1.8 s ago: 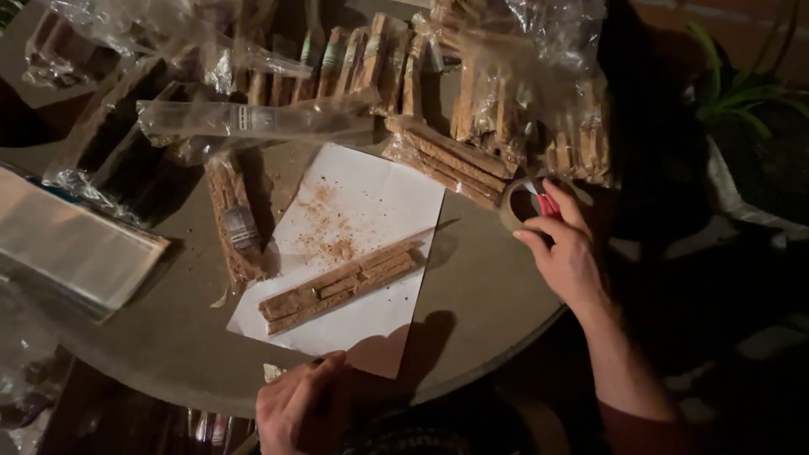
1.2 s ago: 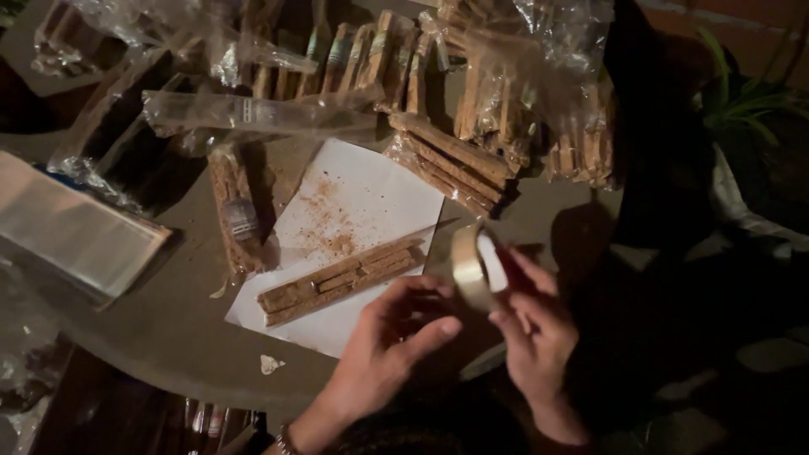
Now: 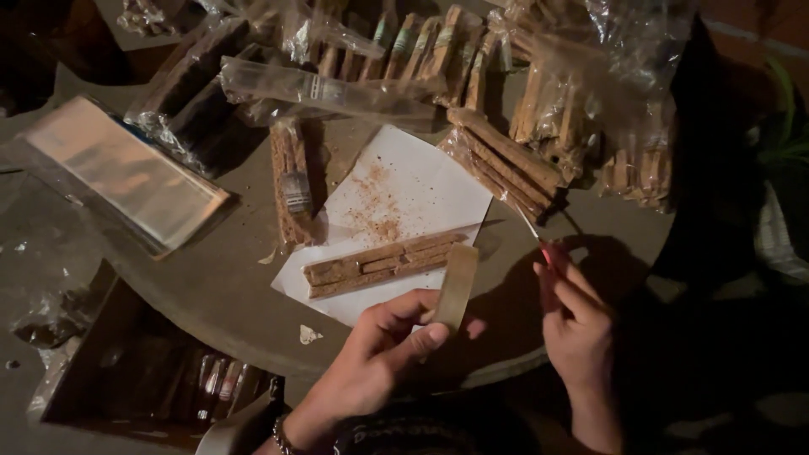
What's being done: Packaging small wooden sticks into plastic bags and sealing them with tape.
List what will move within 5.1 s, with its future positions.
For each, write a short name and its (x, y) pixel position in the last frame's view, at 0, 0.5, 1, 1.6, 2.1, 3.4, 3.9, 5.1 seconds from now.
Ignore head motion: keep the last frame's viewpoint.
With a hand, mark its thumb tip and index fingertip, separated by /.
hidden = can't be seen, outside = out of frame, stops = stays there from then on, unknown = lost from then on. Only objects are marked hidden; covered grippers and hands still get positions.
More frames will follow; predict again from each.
roll of clear tape: (455, 289) (460, 317) (456, 353) (432, 339) (437, 365) (445, 211) (443, 205) (432, 252)
left hand: (448, 321)/(470, 323) (452, 349)/(467, 358) (441, 420)/(450, 402) (427, 391)/(454, 369) (403, 365)/(431, 375) (418, 223)/(407, 219) (383, 205)/(386, 184) (375, 193)/(385, 201)
right hand: (546, 282)/(537, 264) (512, 364)/(516, 297) (510, 363)/(456, 290) (434, 392)/(431, 355) (471, 381)/(449, 338) (438, 238)/(437, 230) (428, 236)/(445, 215) (424, 298)/(443, 278)

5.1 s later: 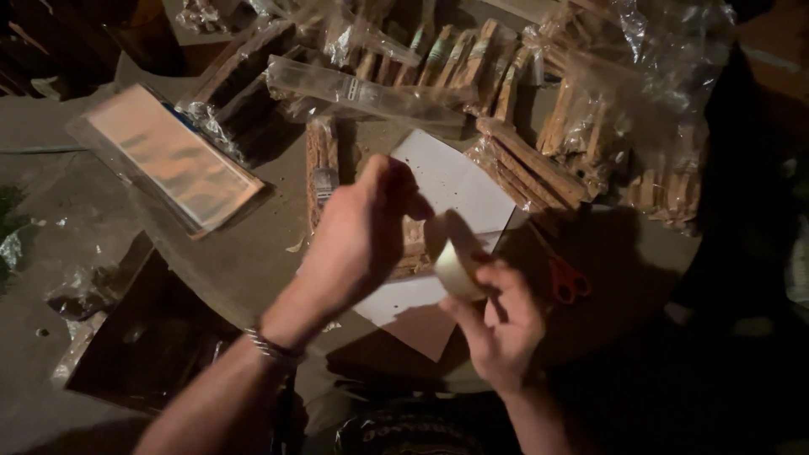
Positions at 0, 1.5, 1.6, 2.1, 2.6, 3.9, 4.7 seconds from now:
roll of clear tape: (458, 257) (436, 354) (431, 353) (424, 370) (419, 370) (405, 448) outside
left hand: (407, 195)/(416, 203) (421, 320)/(439, 308) (423, 321)/(439, 295) (412, 338)/(425, 300) (404, 309)/(413, 310) (404, 372)/(402, 386) (420, 374)/(413, 395)
right hand: (446, 301)/(466, 283) (419, 388)/(447, 380) (419, 392)/(441, 370) (416, 410)/(437, 399) (410, 415)/(431, 407) outside (572, 277)/(578, 265)

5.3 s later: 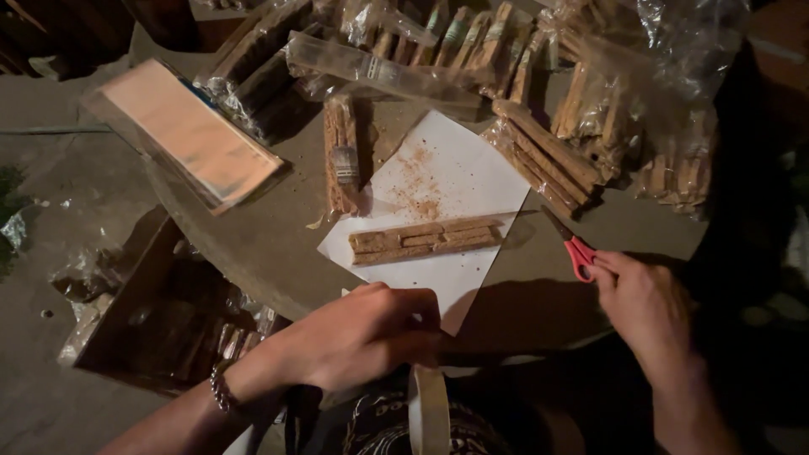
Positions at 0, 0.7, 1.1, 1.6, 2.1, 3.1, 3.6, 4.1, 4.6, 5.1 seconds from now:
roll of clear tape: (429, 413) (426, 413) (446, 415) (442, 419) (444, 420) (429, 413) (410, 411) (406, 410) (404, 410) (419, 416)
red-handled scissors: (571, 244) (615, 254) (549, 389) (502, 377) (501, 375) (513, 378) (476, 379) (467, 376) (464, 377) (491, 395)
short strip of clear tape: hidden hidden hidden hidden (447, 358) (426, 340) (252, 280) (260, 276) (256, 279) (268, 281)
left hand: (445, 337)/(429, 351) (446, 336)/(436, 356) (467, 335)/(452, 349) (459, 338)/(455, 352) (458, 330)/(445, 348) (415, 314)/(418, 341) (250, 299)/(262, 272) (261, 300)/(274, 275) (250, 314)/(273, 282) (314, 332)/(308, 281)
right hand: (592, 270)/(591, 262) (621, 294)/(619, 263) (584, 449)/(546, 385) (543, 425)/(529, 385) (540, 385)/(514, 387) (493, 442)/(459, 363) (440, 437)/(437, 358) (431, 436)/(433, 356) (431, 436)/(430, 356) outside/(448, 367)

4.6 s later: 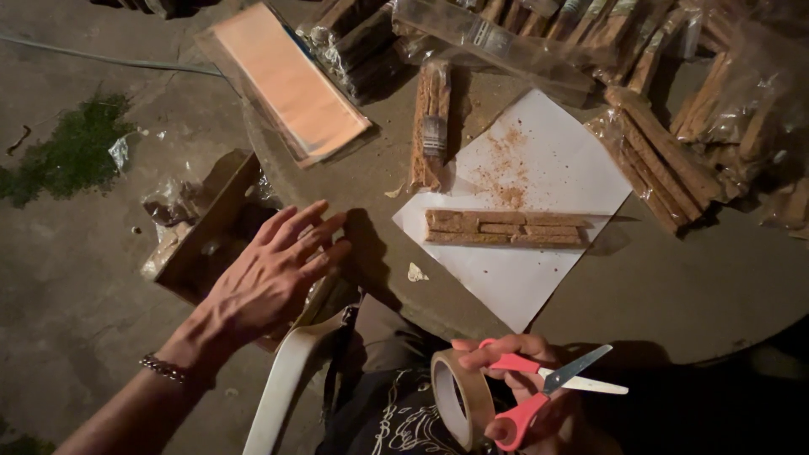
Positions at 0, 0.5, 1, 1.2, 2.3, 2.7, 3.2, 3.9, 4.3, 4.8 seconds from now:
roll of clear tape: (461, 398) (473, 407) (493, 418) (491, 417) (498, 416) (491, 421) (491, 423) (485, 418) (467, 409) (450, 398)
red-handled scissors: (545, 385) (561, 407) (587, 426) (591, 413) (567, 393) (541, 384) (542, 375) (602, 422) (561, 398) (540, 379)
short strip of clear tape: (334, 238) (345, 242) (357, 247) stops
short strip of clear tape: hidden hidden hidden hidden hidden hidden (501, 357) (492, 346) (396, 271) (312, 206)
left hand: (321, 270)/(347, 244) (383, 302)/(385, 250) (496, 385)/(507, 381) (507, 380)/(519, 382) (522, 323)/(509, 337) (520, 329)/(506, 340) (518, 329)/(503, 340) (505, 330)/(495, 339) (411, 303)/(437, 285) (310, 220)/(318, 217)
right hand: (488, 432)/(496, 351) (489, 452)/(512, 366) outside/(539, 367) outside/(542, 360) outside/(561, 386) (578, 436)/(549, 397) (579, 411)/(557, 397) (594, 454)/(524, 390) outside/(507, 355) (506, 454)/(485, 346)

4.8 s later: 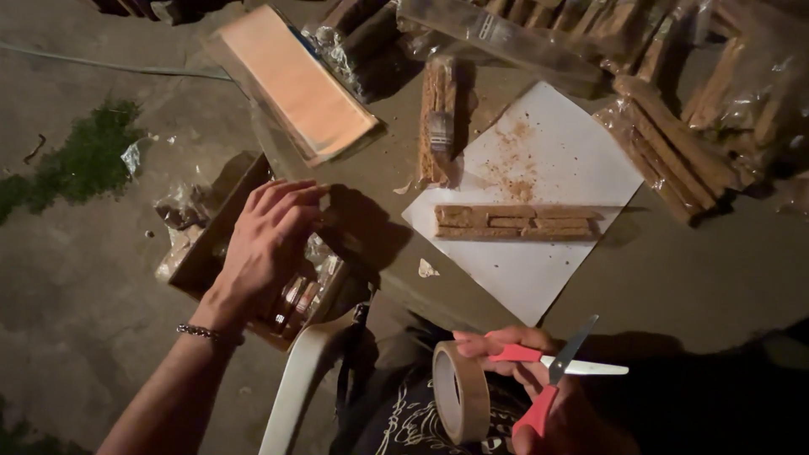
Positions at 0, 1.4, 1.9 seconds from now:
roll of clear tape: (461, 392) (468, 406) (489, 426)
red-handled scissors: (551, 372) (570, 405) (610, 430)
left hand: (319, 219)/(326, 216) (436, 401)/(439, 336) (494, 387)/(494, 386)
right hand: (519, 447)/(496, 340) (541, 422)/(491, 367) (545, 444)/(540, 373)

